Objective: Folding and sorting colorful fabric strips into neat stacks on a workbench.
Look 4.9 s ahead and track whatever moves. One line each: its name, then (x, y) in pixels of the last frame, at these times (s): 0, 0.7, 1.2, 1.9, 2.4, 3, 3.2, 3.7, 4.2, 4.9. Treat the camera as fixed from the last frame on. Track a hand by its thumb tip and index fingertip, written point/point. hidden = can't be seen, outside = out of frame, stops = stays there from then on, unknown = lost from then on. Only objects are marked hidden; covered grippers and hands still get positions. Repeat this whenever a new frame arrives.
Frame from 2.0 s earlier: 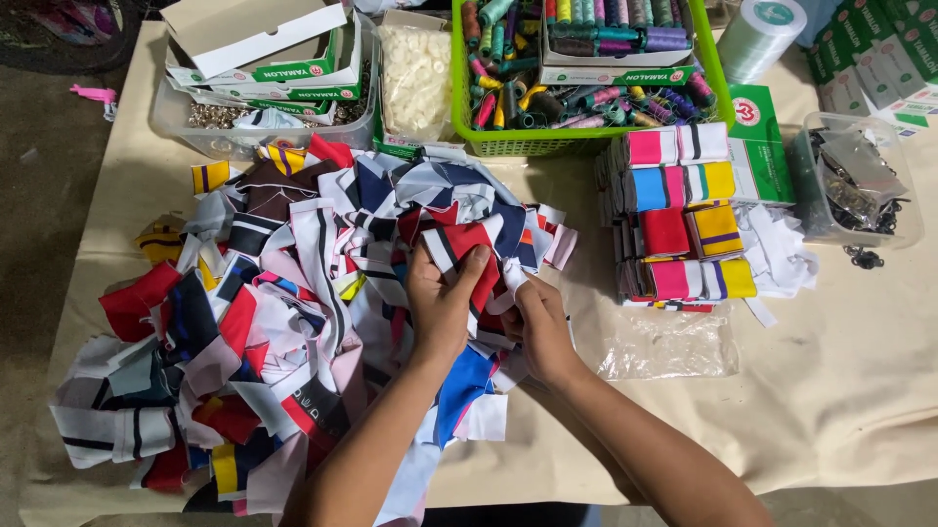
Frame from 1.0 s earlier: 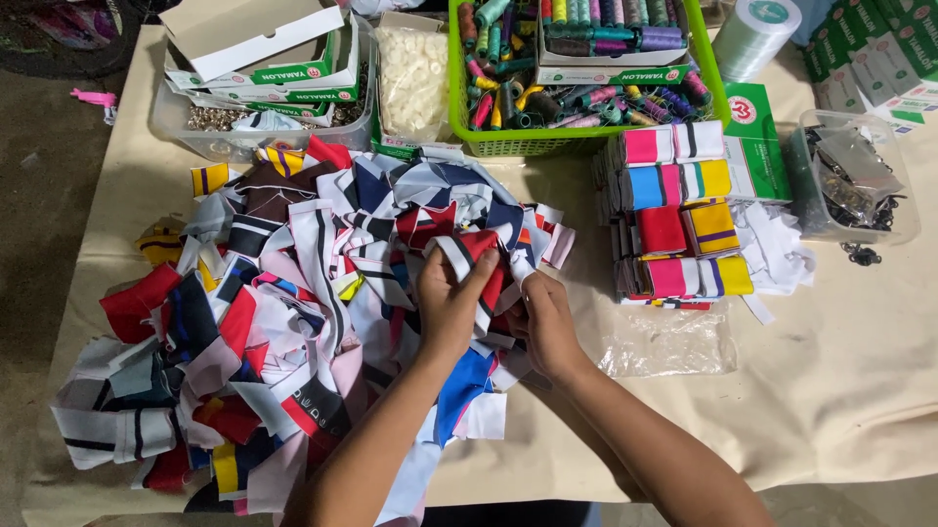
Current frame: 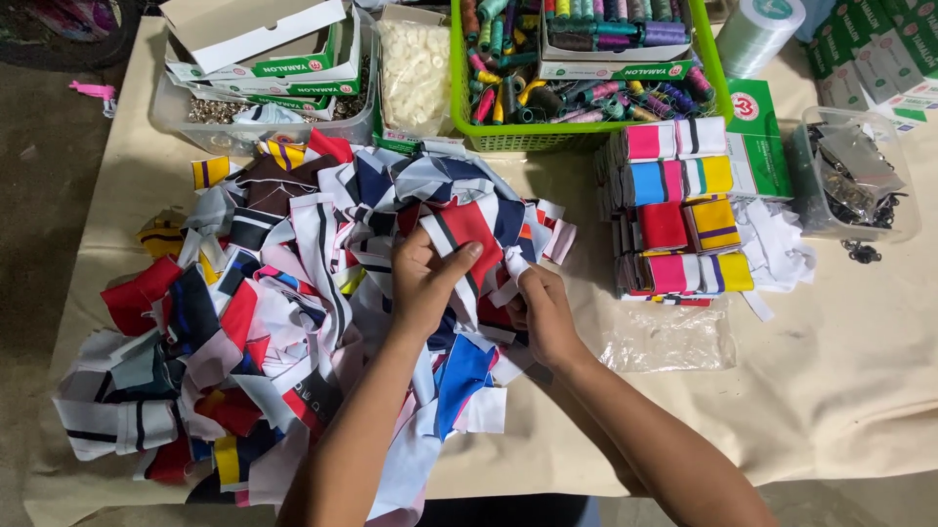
right hand: (513, 267)/(505, 292) (519, 267)/(510, 300) (521, 259)/(514, 295) (521, 265)/(511, 294) (522, 266)/(513, 293) (520, 265)/(512, 295) (523, 268)/(518, 297) (524, 264)/(523, 294) (520, 275)/(519, 302) (526, 269)/(529, 296)

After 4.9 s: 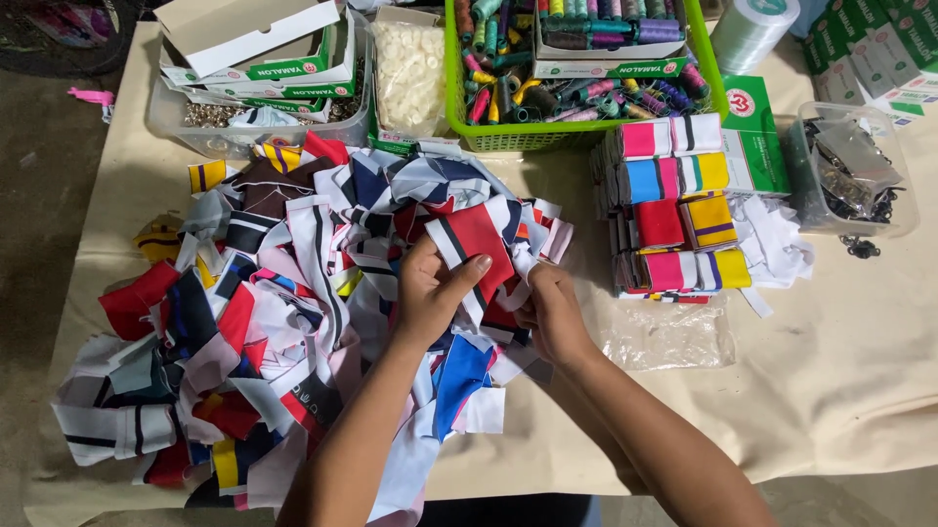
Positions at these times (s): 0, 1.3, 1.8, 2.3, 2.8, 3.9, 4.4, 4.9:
red and white fabric strip with black stripe: (479, 250) (489, 254) (494, 256) (497, 257) (498, 258) (502, 260) (506, 263) (510, 265)
left hand: (488, 256)/(480, 234) (501, 266)/(492, 235) (506, 271)/(497, 242) (507, 274)/(500, 243) (510, 274)/(501, 243) (516, 280)/(511, 248) (520, 283)/(514, 249) (523, 285)/(517, 251)
right hand: (523, 269)/(526, 297) (527, 273)/(528, 300) (529, 274)/(536, 297) (530, 269)/(533, 298) (533, 274)/(536, 294) (535, 265)/(533, 295) (535, 260)/(542, 294) (543, 262)/(539, 290)

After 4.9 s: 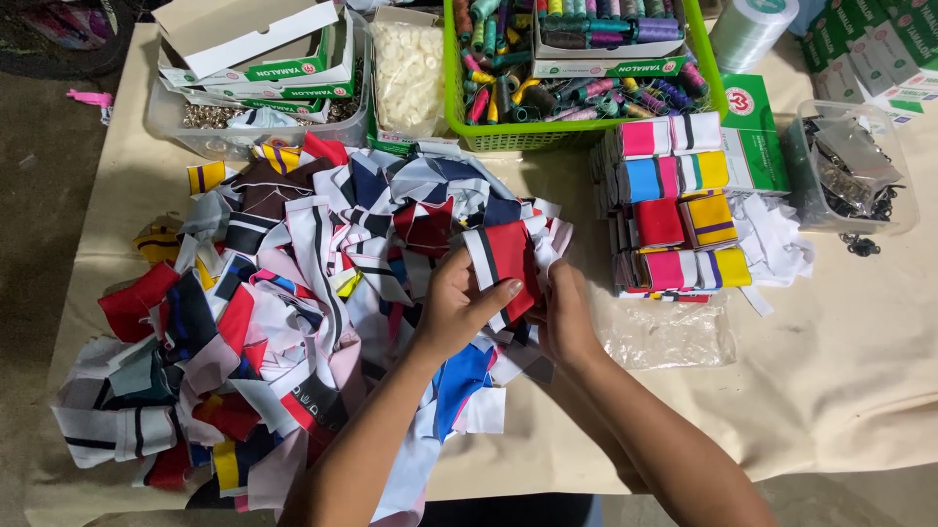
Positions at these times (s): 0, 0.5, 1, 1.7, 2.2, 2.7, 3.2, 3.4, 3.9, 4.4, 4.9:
red and white fabric strip with black stripe: (509, 265) (498, 260) (465, 273) (459, 257) (462, 245) (464, 252) stops
small scissors: hidden hidden hidden (529, 260) (501, 262) (501, 273) hidden hidden hidden hidden hidden
left hand: (522, 286)/(516, 251) (510, 277)/(505, 250) (432, 218)/(450, 230) (461, 224)/(458, 212) (485, 229)/(478, 216) (481, 260)/(476, 246) (487, 257)/(482, 244) (492, 262)/(485, 251) (492, 261)/(483, 257) (497, 260)/(488, 262) (498, 259)/(489, 265)
right hand: (542, 262)/(538, 290) (532, 270)/(532, 292) (515, 269)/(518, 294) (537, 246)/(520, 266) (513, 268)/(507, 308) (514, 274)/(504, 306) (515, 269)/(509, 299) (516, 271)/(514, 304) (517, 269)/(507, 302) (516, 261)/(515, 299) (517, 263)/(511, 295)

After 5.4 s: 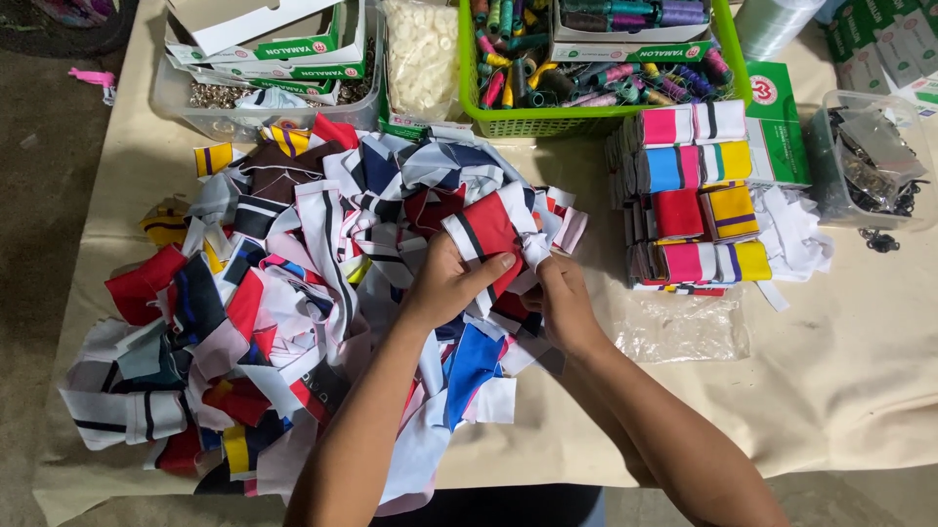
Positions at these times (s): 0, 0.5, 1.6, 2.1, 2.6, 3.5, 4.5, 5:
red and white fabric strip with black stripe: (490, 243) (489, 243) (500, 248) (501, 247) (504, 249) (509, 252) stops
left hand: (518, 249)/(514, 252) (518, 252)/(514, 242) (520, 268)/(520, 260) (523, 265)/(518, 264) (527, 270)/(524, 265) (526, 280)/(533, 254) (519, 293)/(525, 250) (515, 299)/(520, 252)

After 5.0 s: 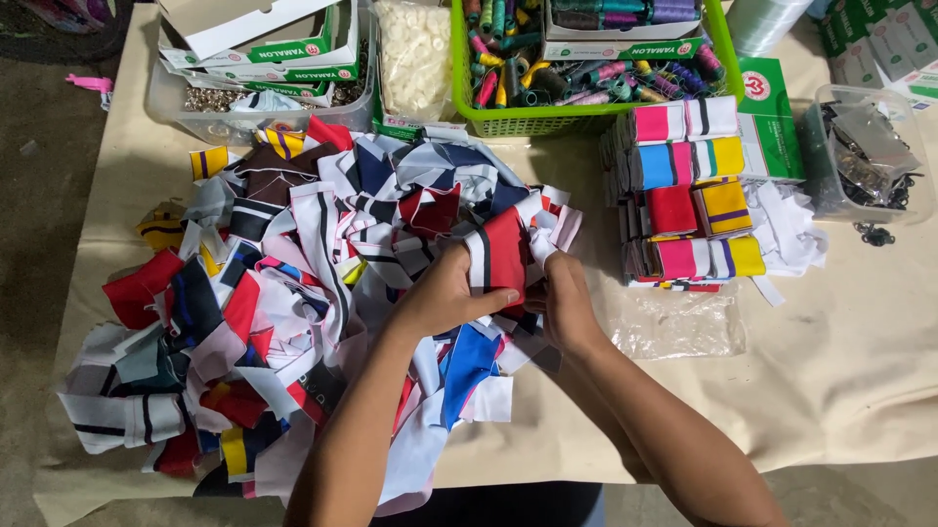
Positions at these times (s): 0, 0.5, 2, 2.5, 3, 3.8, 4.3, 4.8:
red and white fabric strip with black stripe: (503, 256) (504, 257) (442, 250) (457, 261) (464, 257) (470, 245) (464, 240) (460, 238)
small scissors: hidden hidden (534, 247) (535, 244) (536, 241) (520, 252) (514, 261) (503, 269)
left hand: (509, 298)/(514, 252) (512, 302)/(517, 257) (425, 187)/(411, 221) (430, 201)/(450, 200) (463, 220)/(466, 204) (471, 221)/(459, 230) (464, 222)/(467, 212) (481, 236)/(468, 212)
right hand: (537, 253)/(527, 282) (541, 255)/(529, 282) (545, 247)/(533, 281) (562, 232)/(545, 269) (547, 245)/(520, 282) (529, 263)/(506, 285) (520, 257)/(526, 300) (509, 277)/(512, 305)

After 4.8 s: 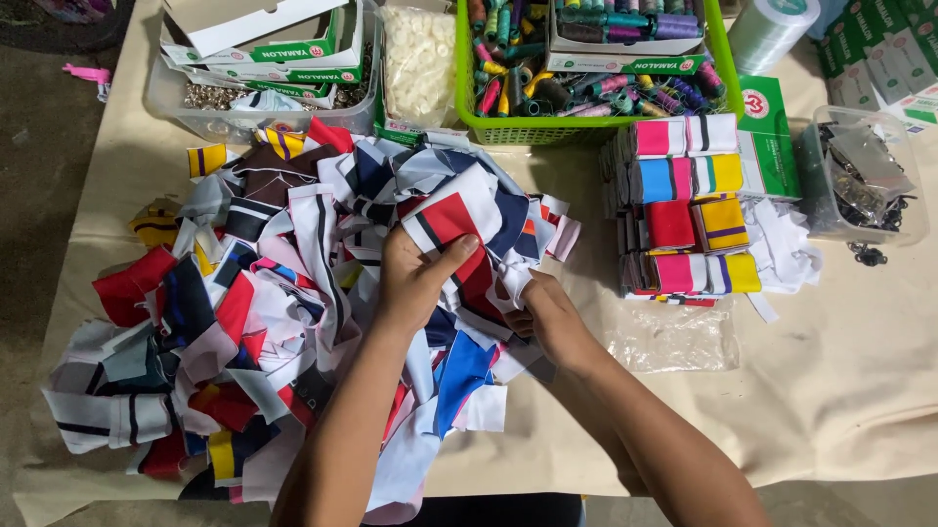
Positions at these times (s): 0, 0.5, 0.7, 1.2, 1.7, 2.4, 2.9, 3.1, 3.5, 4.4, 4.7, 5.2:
red and white fabric strip with black stripe: (459, 242) (472, 240) (472, 241) (467, 236) (466, 236) (475, 240) (481, 242) (480, 243) (484, 244) (490, 249) (494, 251) (498, 253)
left hand: (480, 240)/(469, 216) (500, 245)/(489, 224) (502, 246)/(490, 225) (496, 239)/(484, 224) (493, 242)/(481, 216) (500, 248)/(489, 222) (508, 254)/(499, 229) (507, 255)/(498, 228) (508, 263)/(502, 230) (511, 273)/(507, 240) stops
right hand: (507, 282)/(509, 310) (514, 282)/(511, 306) (515, 275)/(516, 307) (514, 277)/(515, 310) (515, 284)/(513, 308) (516, 283)/(515, 303) (520, 282)/(515, 300) (517, 282)/(513, 304) (518, 282)/(512, 305) (523, 281)/(516, 297) stops

